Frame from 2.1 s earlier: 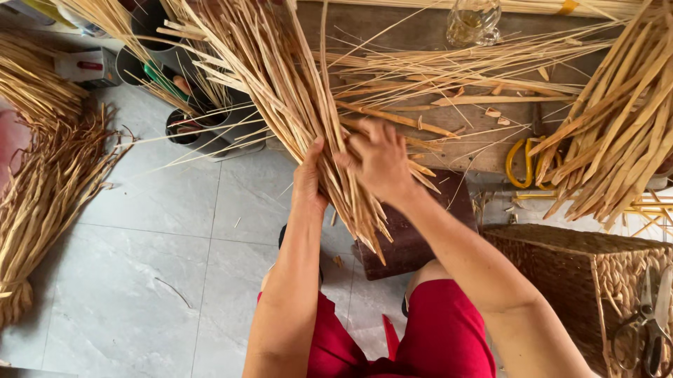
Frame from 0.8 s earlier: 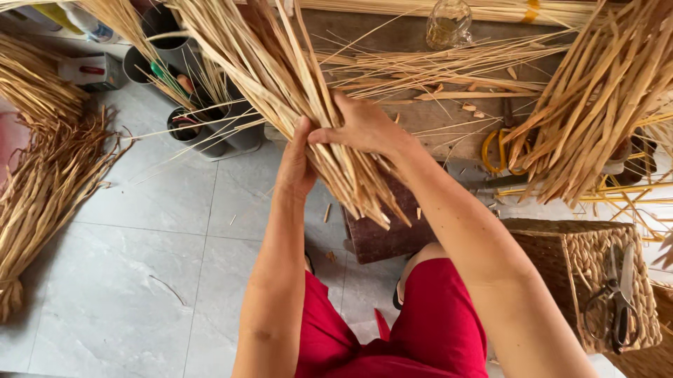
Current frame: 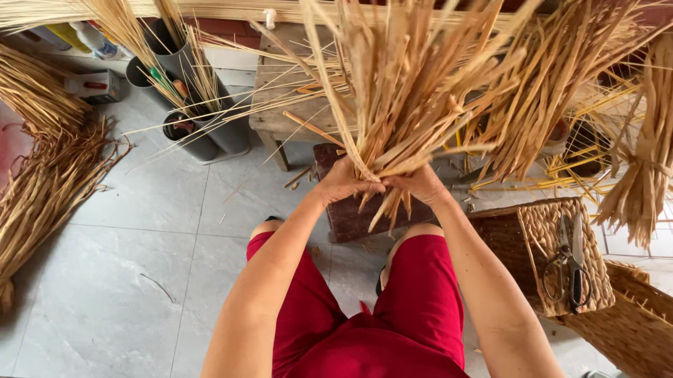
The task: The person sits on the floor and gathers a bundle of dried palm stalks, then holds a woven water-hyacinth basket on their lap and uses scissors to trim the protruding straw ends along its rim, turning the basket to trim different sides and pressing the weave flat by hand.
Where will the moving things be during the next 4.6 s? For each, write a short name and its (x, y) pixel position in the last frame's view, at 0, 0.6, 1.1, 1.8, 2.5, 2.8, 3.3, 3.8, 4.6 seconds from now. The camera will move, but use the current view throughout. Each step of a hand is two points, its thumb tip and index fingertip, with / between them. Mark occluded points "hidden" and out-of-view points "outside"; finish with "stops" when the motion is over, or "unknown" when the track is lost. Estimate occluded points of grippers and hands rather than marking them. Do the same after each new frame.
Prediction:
bundle of dried palm stalks: (394, 131) (396, 132) (403, 125) (409, 114) (396, 92) (394, 110) (399, 116) (401, 116) (396, 111)
left hand: (383, 190)/(380, 149) (390, 172)/(383, 118) (392, 165)/(388, 106) (386, 154)/(386, 87) (375, 121)/(384, 72) (385, 162)/(375, 76) (384, 170)/(378, 88) (397, 162)/(383, 96) (402, 161)/(397, 106)
right hand: (382, 178)/(381, 163) (390, 163)/(390, 146) (386, 167)/(387, 142) (387, 160)/(387, 133) (384, 112)/(389, 87) (391, 147)/(401, 97) (399, 159)/(395, 122) (400, 144)/(401, 119) (378, 145)/(390, 104)

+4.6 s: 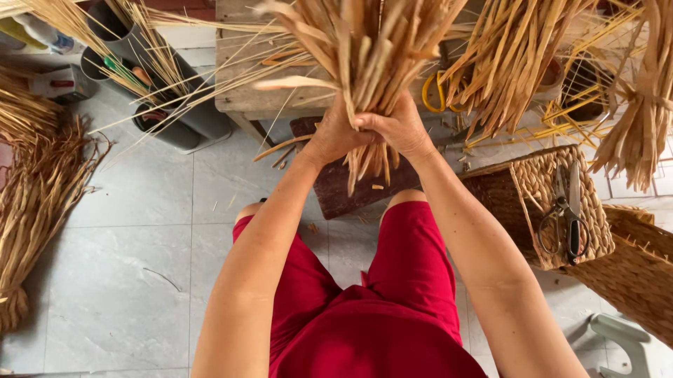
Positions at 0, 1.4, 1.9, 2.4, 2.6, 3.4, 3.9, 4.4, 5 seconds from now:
bundle of dried palm stalks: (370, 82) (157, 189) (62, 201) (350, 210) (367, 210) (242, 230) (138, 267) (165, 295) (241, 150)
single dried tying strand: hidden (322, 143) (400, 167) (379, 213) (396, 223) (325, 221) (433, 31) (449, 31) (324, 142)
left hand: (383, 134)/(371, 77) (149, 193)/(158, 161) (90, 199)/(85, 146) (343, 245)/(348, 207) (363, 246)/(368, 209) (268, 257)/(268, 207) (184, 292)/(176, 252) (46, 318)/(70, 308) (248, 152)/(256, 121)
right hand: (353, 121)/(364, 75) (336, 151)/(335, 156) (446, 190)/(434, 179) (394, 239)/(387, 208) (405, 241)/(397, 216) (334, 233)/(319, 236) (415, 49)/(411, 42) (440, 47)/(450, 42) (354, 191)/(348, 168)

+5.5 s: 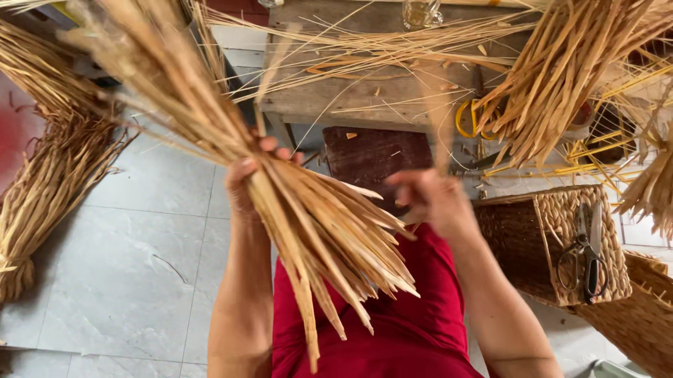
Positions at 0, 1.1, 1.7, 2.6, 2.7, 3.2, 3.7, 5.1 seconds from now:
bundle of dried palm stalks: (252, 163) (280, 174) (283, 172) (280, 167) (287, 173) (324, 180) (262, 163) (365, 229)
single dried tying strand: (442, 147) (451, 48) (436, 44) (522, 25) (539, 21) (377, 225) (418, 188) (406, 239)
left hand: (252, 158)/(256, 130) (281, 177)/(286, 153) (286, 175)/(290, 152) (286, 176)/(293, 152) (291, 175)/(300, 152) (323, 174)/(333, 150) (267, 163)/(270, 105) (371, 261)/(380, 216)
right hand: (427, 175)/(401, 184) (452, 75)/(463, 64) (434, 64)/(435, 59) unknown

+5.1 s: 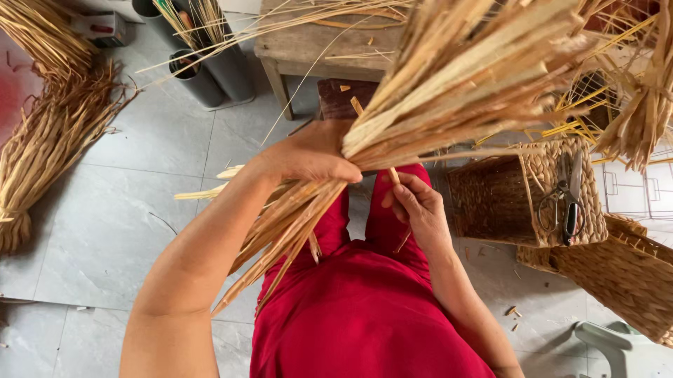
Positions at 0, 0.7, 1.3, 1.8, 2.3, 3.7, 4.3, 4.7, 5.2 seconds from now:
bundle of dried palm stalks: (352, 152) (371, 152) (379, 162) (376, 173) (337, 144) (402, 184) (399, 199) (389, 201) (384, 199)
single dried tying strand: (393, 176) (383, 189) (381, 180) (467, 195) (541, 208) (400, 145) (401, 209) (403, 172) (399, 187)
left hand: (357, 178)/(368, 143) (375, 173)/(380, 136) (385, 173)/(385, 141) (382, 183)/(386, 147) (358, 160)/(367, 126) (392, 192)/(405, 153) (390, 209)/(396, 180) (387, 211)/(396, 185) (393, 184)/(389, 170)
right hand: (397, 187)/(387, 180) (398, 175)/(392, 176) (384, 177)/(383, 179) (408, 163)/(402, 159) (577, 227)/(572, 221) (418, 194)/(413, 188) (404, 228)/(398, 215) (396, 200)/(400, 193) (403, 184)/(407, 183)

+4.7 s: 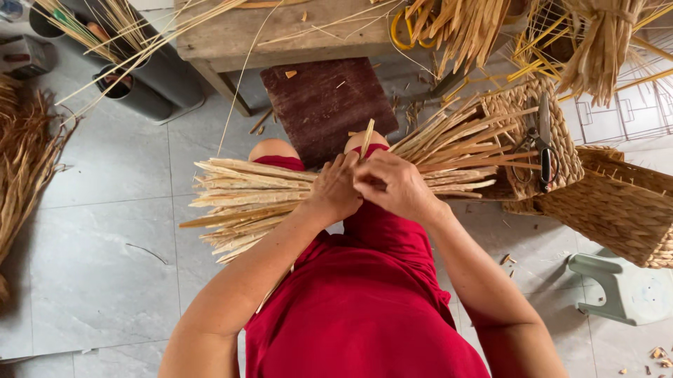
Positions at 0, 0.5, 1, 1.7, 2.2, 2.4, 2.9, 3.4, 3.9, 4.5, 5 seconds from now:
bundle of dried palm stalks: (357, 184) (350, 185) (344, 182) (361, 170) (358, 170) (364, 172) (345, 185) (341, 192) (340, 189) (336, 189) (334, 191)
single dried tying strand: (364, 152) (363, 169) (353, 177) (370, 161) (379, 172) (379, 170) (360, 184) (359, 181) (351, 182) stops
left hand: (358, 195)/(362, 166) (357, 166)/(350, 153) (348, 171)/(359, 171) (368, 158)/(371, 152) (369, 161)/(370, 153) (367, 159)/(367, 152) (342, 193)/(345, 188) (353, 172)/(355, 173) (348, 175)/(355, 176) (344, 182)/(348, 177) (346, 180)/(347, 179)
right hand: (359, 185)/(362, 177) (366, 164)/(370, 163) (353, 160)/(358, 158) (374, 160)/(376, 152) (380, 156)/(377, 145) (382, 154)/(378, 143) (383, 167)/(378, 162) (367, 174)/(368, 169) (360, 172)/(364, 164) (354, 177)/(349, 166) (354, 178)/(355, 169)

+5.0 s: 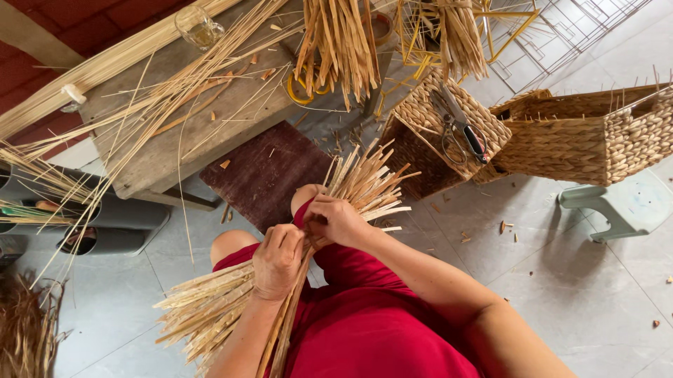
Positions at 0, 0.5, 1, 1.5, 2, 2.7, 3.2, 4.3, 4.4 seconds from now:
bundle of dried palm stalks: (300, 247) (302, 243) (258, 163) (384, 57) outside (505, 31) (505, 31) hidden hidden
single dried tying strand: (309, 239) (310, 235) (258, 163) (385, 31) hidden hidden hidden hidden hidden
black-handled metal scissors: (455, 123) (455, 123) (455, 123) (455, 123) (455, 123) (455, 123) (455, 123) (453, 133) (453, 143)
left hand: (301, 235)/(299, 235) (318, 266)/(289, 220) (293, 186)/(264, 155) (377, 202)/(339, 141) (264, 236)/(262, 224) (255, 233)/(262, 217) (254, 235)/(259, 215) (265, 221)/(267, 202) (265, 226)/(269, 208)
right hand: (311, 227)/(308, 220) (318, 220)/(314, 209) (308, 290)/(311, 186) (378, 176)/(407, 124) outside (515, 103)/(513, 95) (451, 139)/(465, 113) (419, 132)/(426, 122) (439, 141)/(443, 129)

